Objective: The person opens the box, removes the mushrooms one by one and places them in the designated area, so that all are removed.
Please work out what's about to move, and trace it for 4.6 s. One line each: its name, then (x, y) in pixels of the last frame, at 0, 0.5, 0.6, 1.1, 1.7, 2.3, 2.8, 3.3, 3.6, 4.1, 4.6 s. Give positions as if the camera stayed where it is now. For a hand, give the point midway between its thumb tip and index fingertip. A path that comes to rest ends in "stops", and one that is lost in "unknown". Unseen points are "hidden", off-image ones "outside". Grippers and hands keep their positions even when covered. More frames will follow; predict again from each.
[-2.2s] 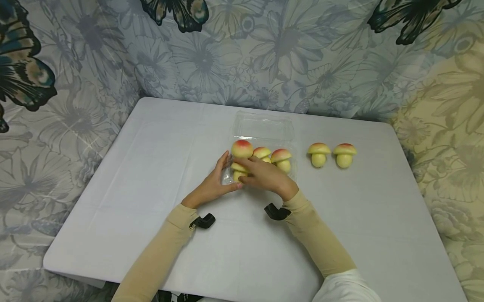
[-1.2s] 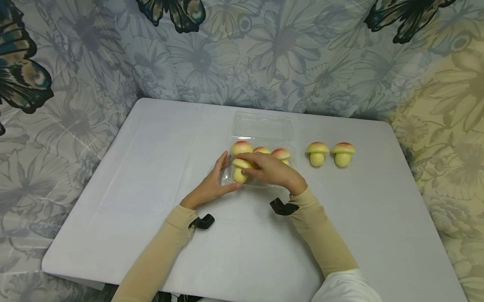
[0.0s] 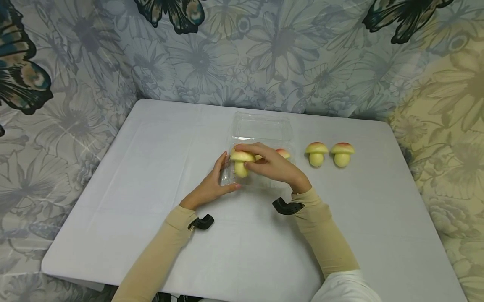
yellow toy mushroom with red-tipped cap: (242, 162) (244, 157) (244, 156) (250, 152) (256, 146) (264, 145) (275, 140) (287, 137) (293, 135) (302, 135) (314, 131)
right hand: (247, 158) (247, 152) (248, 151) (254, 147) (259, 142) (267, 139) (279, 135) (292, 130) (298, 128) (306, 128) (319, 125)

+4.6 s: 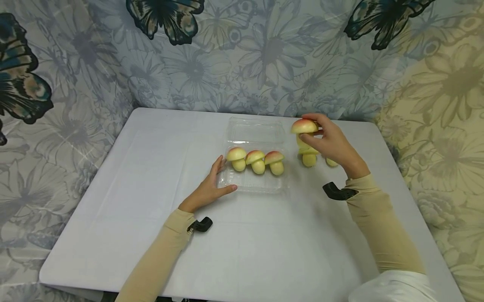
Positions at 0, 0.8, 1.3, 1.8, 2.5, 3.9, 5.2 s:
yellow toy mushroom with red-tipped cap: (303, 132) (320, 128) (329, 129) (341, 129) (353, 131) (363, 140) (356, 151)
right hand: (308, 126) (325, 122) (334, 122) (347, 122) (358, 124) (370, 133) (363, 143)

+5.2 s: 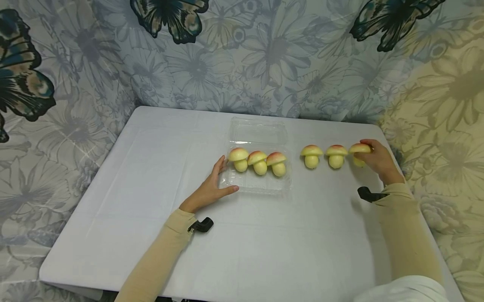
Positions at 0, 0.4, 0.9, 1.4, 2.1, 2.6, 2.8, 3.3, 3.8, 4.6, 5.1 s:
right hand: (367, 145) (364, 146) (364, 147) (363, 147) (365, 146) (369, 137) (368, 131) (362, 118) (347, 114) (328, 118) (316, 121)

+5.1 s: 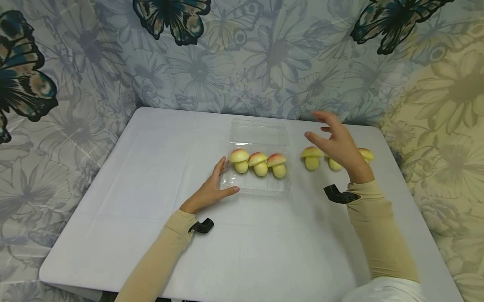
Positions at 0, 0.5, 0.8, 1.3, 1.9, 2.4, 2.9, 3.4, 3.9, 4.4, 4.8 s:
right hand: (317, 123) (309, 127) (303, 131) (293, 138) (287, 146) (283, 152) (281, 158) (279, 160) stops

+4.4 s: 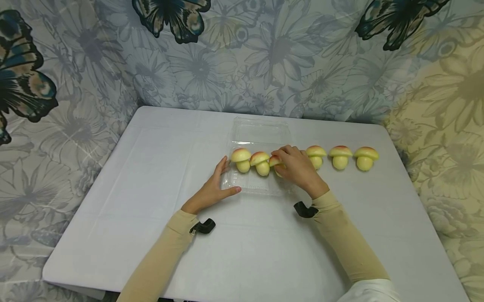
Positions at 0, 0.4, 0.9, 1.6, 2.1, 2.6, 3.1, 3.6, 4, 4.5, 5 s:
yellow toy mushroom with red-tipped cap: (278, 164) (278, 165) (277, 165) (277, 164) (277, 162) (277, 162) (277, 162) (278, 161) (280, 158) (287, 156) (293, 157)
right hand: (281, 161) (281, 161) (281, 162) (281, 161) (281, 158) (281, 156) (281, 156) (283, 155) (285, 153) (292, 151) (300, 152)

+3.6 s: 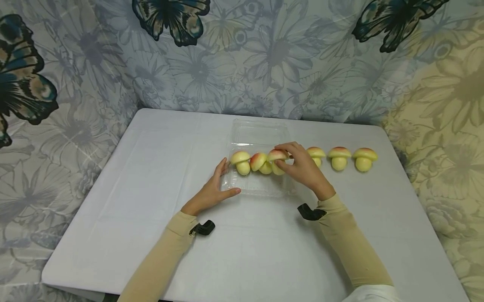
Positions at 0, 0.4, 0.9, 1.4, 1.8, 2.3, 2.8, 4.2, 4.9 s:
yellow toy mushroom with red-tipped cap: (278, 162) (279, 159) (286, 156) (292, 158) (298, 160) (306, 164) (313, 169) (318, 180) (317, 183)
right hand: (282, 156) (284, 154) (291, 151) (298, 153) (305, 157) (313, 160) (320, 164) (325, 175) (325, 177)

